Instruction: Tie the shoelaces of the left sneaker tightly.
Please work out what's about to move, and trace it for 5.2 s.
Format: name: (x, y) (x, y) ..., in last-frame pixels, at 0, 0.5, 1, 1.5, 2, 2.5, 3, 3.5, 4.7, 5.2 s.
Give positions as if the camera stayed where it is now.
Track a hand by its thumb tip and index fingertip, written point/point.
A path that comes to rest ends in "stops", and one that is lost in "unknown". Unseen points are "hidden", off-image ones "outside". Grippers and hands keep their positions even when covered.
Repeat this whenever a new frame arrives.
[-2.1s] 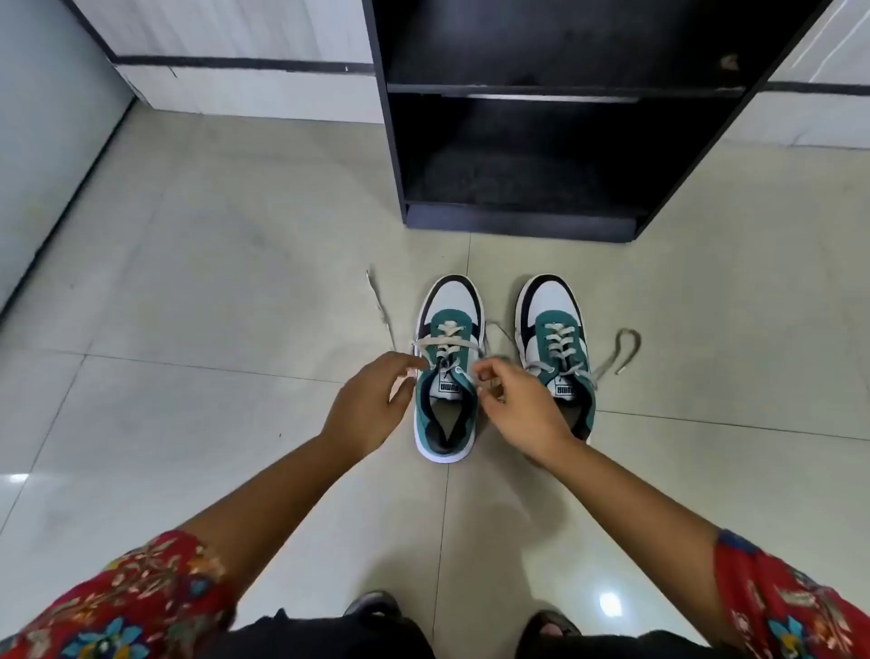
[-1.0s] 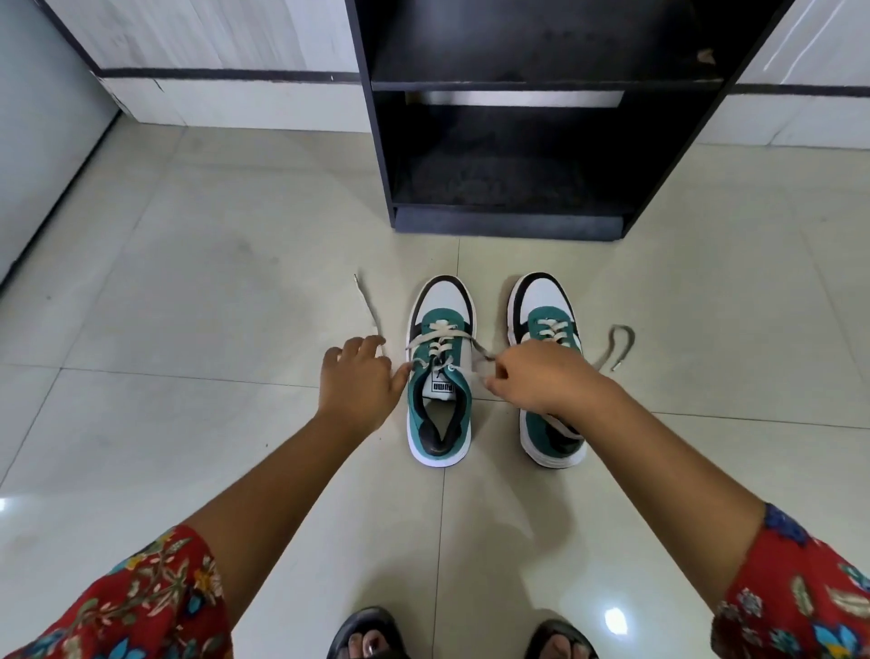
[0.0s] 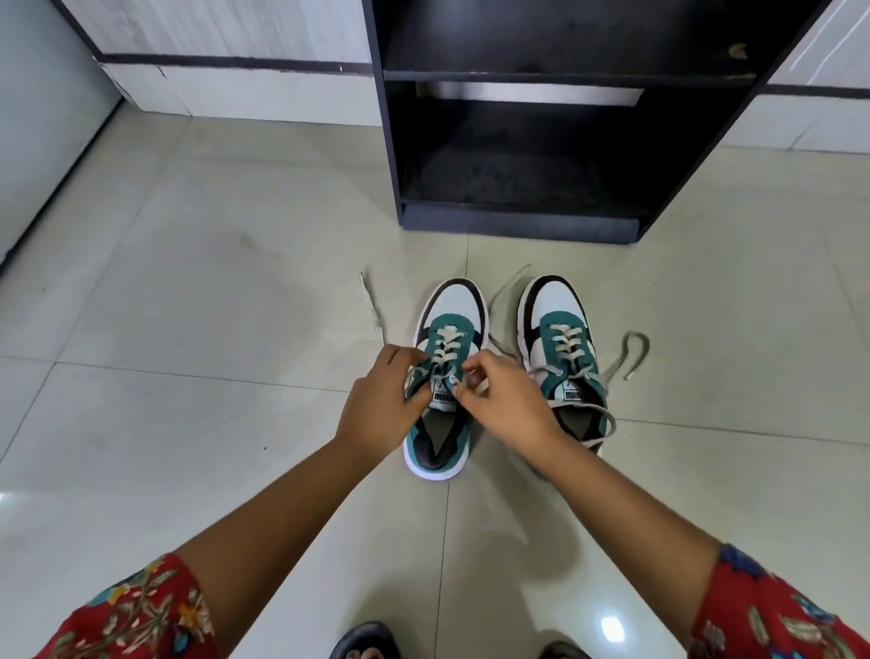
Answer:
teal and white sneaker: (444, 378) (441, 385) stops
left hand: (430, 383)/(427, 357) (415, 363)/(383, 394) (396, 375)/(382, 391) (419, 368)/(428, 370) (395, 370)/(408, 378) (428, 326)/(435, 344) (426, 312)/(420, 350) (356, 329)/(342, 344) (408, 378)/(410, 378) (397, 391)/(401, 395)
right hand: (452, 387)/(459, 374) (471, 376)/(496, 390) (478, 370)/(489, 365) (461, 379)/(451, 374) (476, 371)/(464, 372) (456, 326)/(449, 344) (443, 351)/(442, 361) (533, 363)/(541, 364) (453, 392)/(461, 393) (475, 390)/(471, 393)

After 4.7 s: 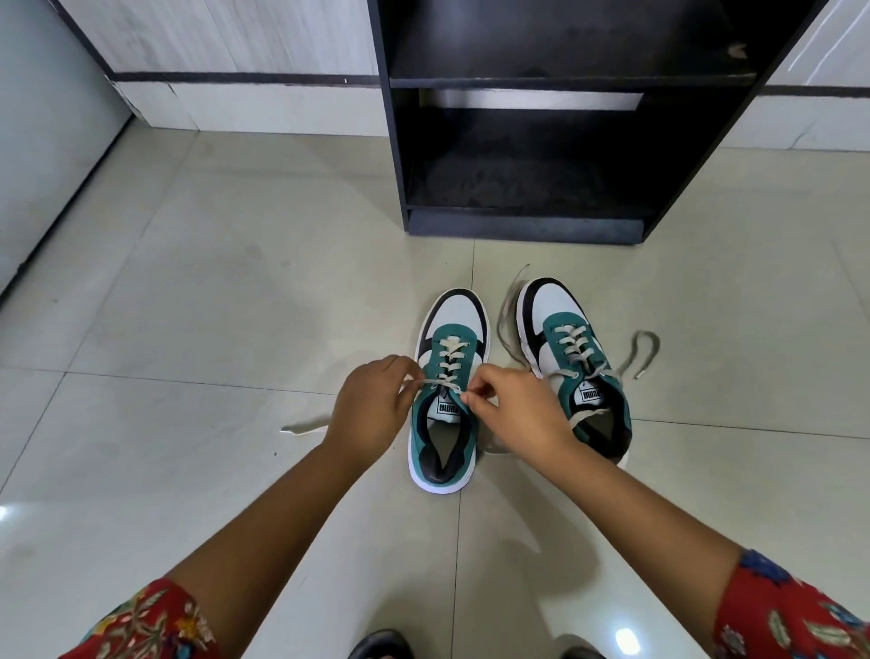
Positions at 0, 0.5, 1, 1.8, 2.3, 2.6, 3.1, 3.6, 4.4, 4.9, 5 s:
left hand: (417, 377)/(419, 378) (407, 391)/(411, 396) (404, 379)/(399, 399) (428, 349)/(453, 353) (442, 355)/(442, 364) (452, 365)/(445, 361) (436, 369)/(435, 373) (435, 376)/(426, 376) (412, 378)/(410, 391) (410, 368)/(409, 381) (403, 360)/(396, 379)
right hand: (463, 391)/(471, 392) (485, 388)/(481, 392) (483, 394)/(480, 407) (469, 357)/(447, 353) (453, 369)/(454, 356) (471, 344)/(464, 355) (466, 342)/(461, 367) (439, 376)/(438, 399) (501, 386)/(480, 391) (490, 356)/(495, 377) (490, 358)/(492, 377)

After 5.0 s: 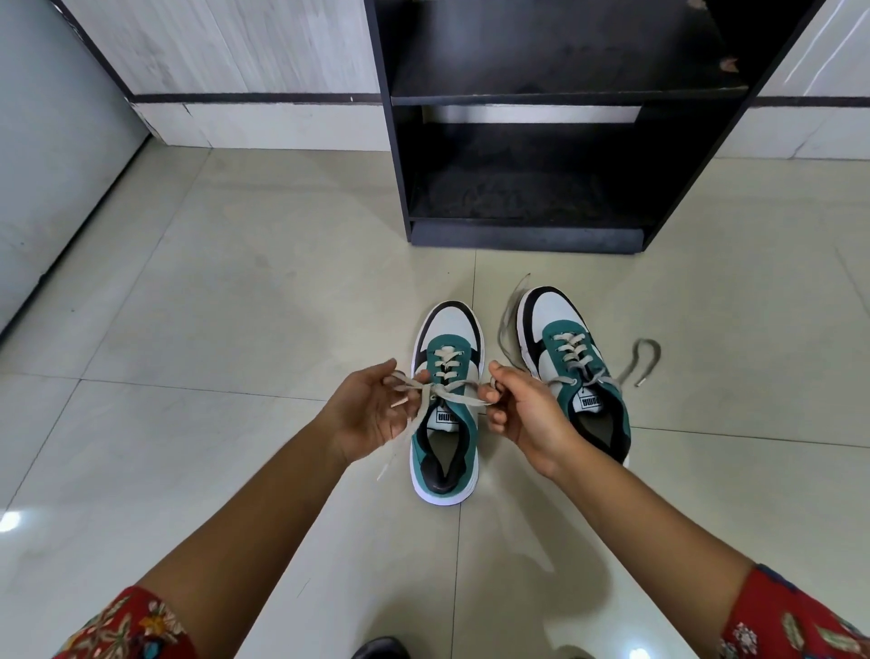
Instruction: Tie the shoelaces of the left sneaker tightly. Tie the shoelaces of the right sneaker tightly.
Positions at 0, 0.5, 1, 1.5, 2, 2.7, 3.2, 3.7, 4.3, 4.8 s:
teal and white sneaker: (444, 402) (443, 404) (443, 406) (423, 385) (428, 373) stops
left hand: (403, 367)/(395, 385) (389, 357)/(376, 380) (382, 370)/(379, 393) (385, 351)/(405, 365) (492, 354)/(497, 335) (554, 379)/(554, 372) (582, 373)/(551, 392) (522, 371)/(498, 380) (543, 364)/(534, 397) (588, 355)/(606, 371)
right hand: (488, 365)/(489, 383) (475, 379)/(486, 393) (482, 393)/(488, 415) (442, 394)/(445, 366) (601, 387)/(602, 376) (607, 395)/(612, 400) (584, 384)/(589, 406) (606, 402)/(637, 421) (618, 394)/(602, 424) (594, 350)/(578, 362)

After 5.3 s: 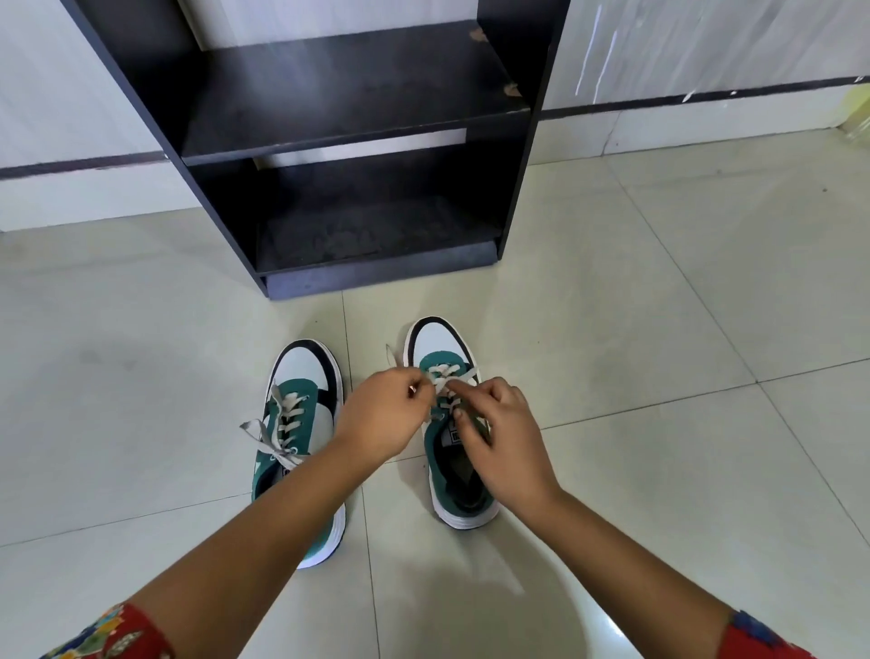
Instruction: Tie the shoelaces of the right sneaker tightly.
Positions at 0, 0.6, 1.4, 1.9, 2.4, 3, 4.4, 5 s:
left hand: (427, 377)/(431, 403) (384, 360)/(355, 390) (405, 413)/(399, 414) (420, 415)/(425, 420) (413, 425)/(419, 434) (412, 391)/(429, 392) (428, 408)/(443, 394) (441, 398)/(424, 395)
right hand: (456, 409)/(445, 381) (543, 340)/(552, 359) (511, 413)/(520, 419) (491, 411)/(492, 421) (497, 425)/(497, 437) (485, 384)/(469, 398) (450, 377)/(441, 390) (450, 399)/(458, 411)

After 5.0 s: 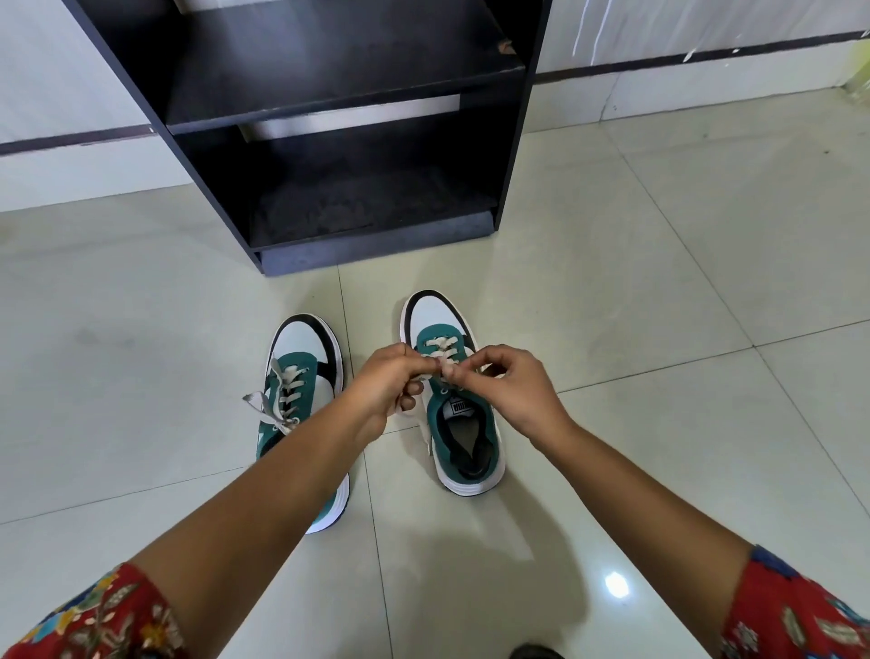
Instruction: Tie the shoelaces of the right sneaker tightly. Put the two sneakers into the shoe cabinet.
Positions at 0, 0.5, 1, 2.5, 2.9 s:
teal and white sneaker: (453, 393) (452, 392) (447, 394) (439, 403) (426, 394)
left hand: (440, 367)/(423, 363) (404, 366)/(410, 372) (412, 352)/(405, 389) (333, 510)/(304, 467) (326, 491)/(289, 498)
right hand: (449, 366)/(458, 378) (523, 364)/(529, 376) (495, 367)/(501, 398) (436, 485)/(434, 436) (436, 457)/(455, 440)

